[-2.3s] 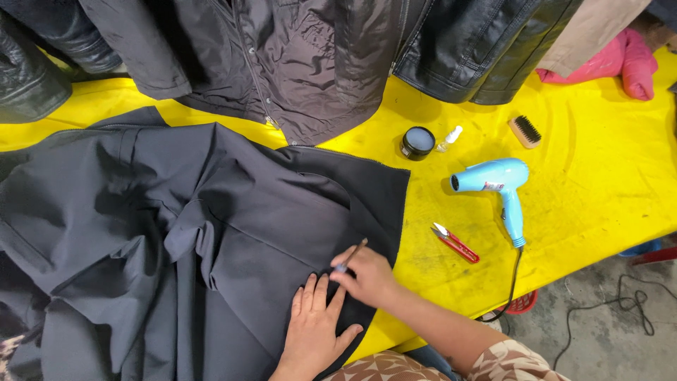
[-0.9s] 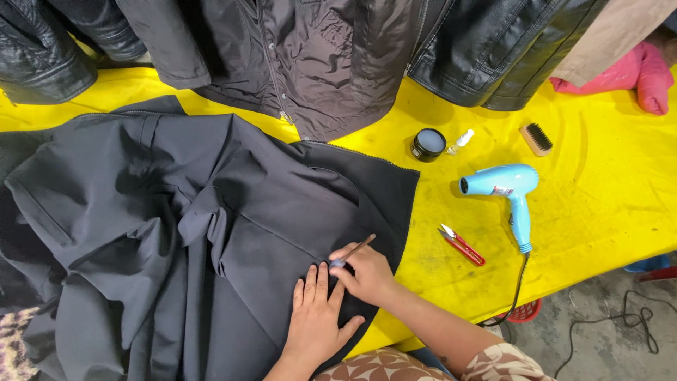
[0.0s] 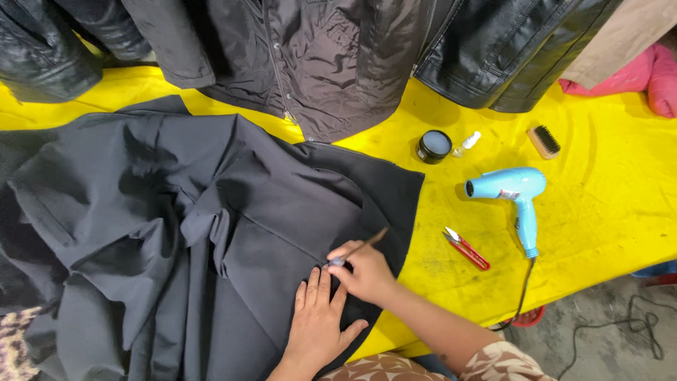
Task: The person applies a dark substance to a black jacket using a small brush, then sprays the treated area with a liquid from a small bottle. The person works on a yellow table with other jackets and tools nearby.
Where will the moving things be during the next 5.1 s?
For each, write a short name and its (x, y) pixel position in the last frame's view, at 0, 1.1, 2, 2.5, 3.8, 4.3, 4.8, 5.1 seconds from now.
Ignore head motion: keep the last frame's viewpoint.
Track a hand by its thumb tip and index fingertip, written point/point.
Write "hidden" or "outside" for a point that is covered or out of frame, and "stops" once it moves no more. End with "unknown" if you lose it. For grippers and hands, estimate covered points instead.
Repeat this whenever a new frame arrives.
small wooden brush with gray padded tip: (358, 248) (353, 244) (366, 242) (379, 225) (351, 247) (348, 241) (351, 231) (353, 215)
left hand: (365, 320)/(346, 279) (366, 319)/(347, 278) (366, 319)/(348, 281) (367, 318)/(348, 279) (345, 299)/(325, 262) stops
right hand: (332, 262)/(330, 255) (330, 257)/(331, 250) (332, 259)/(332, 249) (339, 244)/(339, 235) (326, 258)/(327, 251) (323, 257)/(324, 250) (324, 257)/(326, 245) (329, 238)/(332, 229)

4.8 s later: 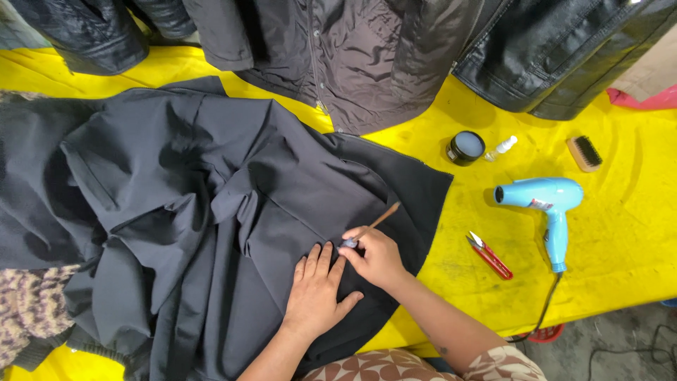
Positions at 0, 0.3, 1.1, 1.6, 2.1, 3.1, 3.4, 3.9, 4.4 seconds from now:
small wooden brush with gray padded tip: (371, 225) (375, 210) (365, 225) (366, 230) (365, 229) (361, 220) (369, 221) (387, 217) (381, 223)
right hand: (343, 248)/(345, 236) (349, 230)/(352, 222) (343, 238)/(346, 229) (341, 243)/(344, 235) (343, 241)/(345, 233) (339, 234)/(342, 227) (337, 236)/(340, 227) (345, 231)/(347, 221) (344, 238)/(346, 230)

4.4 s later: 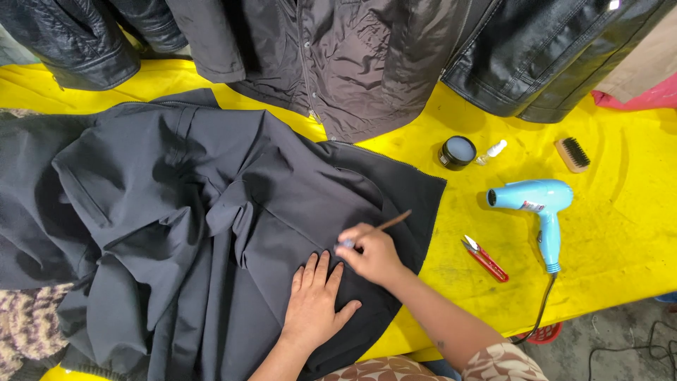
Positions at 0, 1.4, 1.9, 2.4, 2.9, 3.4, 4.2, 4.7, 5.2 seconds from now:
small wooden brush with gray padded tip: (374, 230) (360, 230) (360, 219) (363, 216) (362, 214) (372, 226) (348, 228) (345, 227) (334, 226)
left hand: (358, 301)/(340, 263) (358, 300)/(340, 263) (358, 300)/(339, 263) (357, 300)/(340, 262) (356, 298)/(339, 260) (328, 281)/(316, 254) (324, 282)/(318, 262) stops
right hand: (338, 246)/(340, 238) (331, 244)/(334, 236) (327, 241)/(329, 230) (330, 238)/(332, 226) (330, 238)/(333, 227) (334, 246)/(341, 245) (318, 249)/(330, 248) (317, 248)/(317, 237) (314, 245)/(315, 234)

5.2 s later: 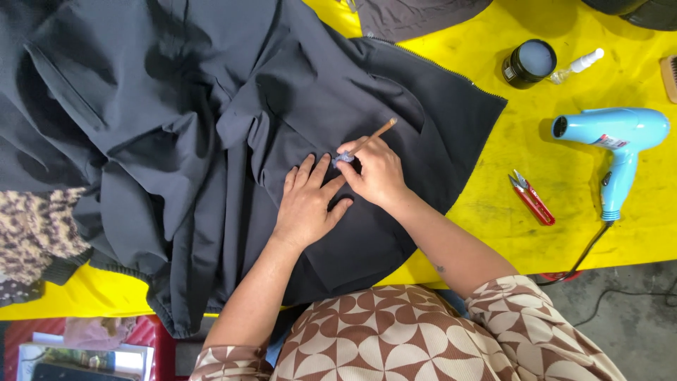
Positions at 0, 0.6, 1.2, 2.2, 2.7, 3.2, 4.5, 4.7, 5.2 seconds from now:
small wooden brush with gray padded tip: (365, 142) (362, 137) (376, 113) (367, 117) (361, 121) (389, 144) (392, 175) (396, 146) (406, 149)
right hand: (340, 162)/(341, 150) (339, 155)/(342, 143) (346, 137)/(351, 124) (339, 140)/(343, 127) (336, 141)/(339, 127) (351, 155)/(373, 162) (358, 181)/(362, 173) (364, 161)/(370, 154) (365, 164)/(369, 157)

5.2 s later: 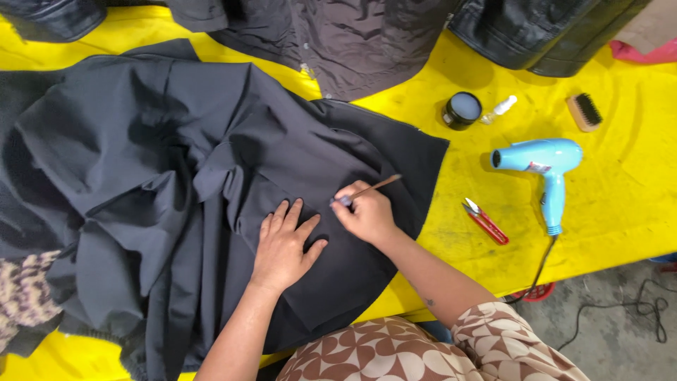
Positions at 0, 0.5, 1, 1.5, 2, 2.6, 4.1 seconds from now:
small wooden brush with gray padded tip: (368, 189) (372, 207) (380, 207) (381, 208) (388, 203) (368, 186) (379, 214)
left hand: (324, 242)/(317, 219) (323, 242)/(316, 219) (321, 243)/(313, 220) (320, 242)/(312, 219) (321, 242)/(313, 218) (358, 269)/(344, 233) (356, 272)/(347, 241)
right hand: (334, 205)/(337, 199) (335, 221)/(337, 214) (340, 221)/(342, 212) (343, 221)/(346, 214) (350, 221)/(357, 219) (342, 218)/(347, 206) (348, 227)/(356, 219)

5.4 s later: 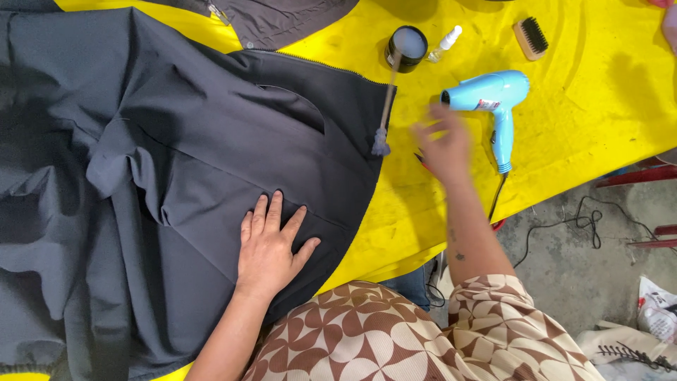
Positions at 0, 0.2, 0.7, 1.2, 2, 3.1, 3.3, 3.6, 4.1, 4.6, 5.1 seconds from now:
small clear spray bottle with white top: (445, 43) (445, 43) (445, 43) (458, 55) (326, 188) (324, 162) (315, 157) (330, 164) (321, 164) (375, 183) (380, 202)
right hand: (418, 127)/(432, 108) (490, 113)/(523, 99) (447, 47)/(488, 23) (463, 46)/(470, 27) (327, 196)/(301, 154) (306, 157)/(293, 144) (303, 154)/(288, 141) (312, 166)/(300, 148) (305, 167)/(293, 151) (360, 184)/(350, 168) (365, 202)/(355, 187)

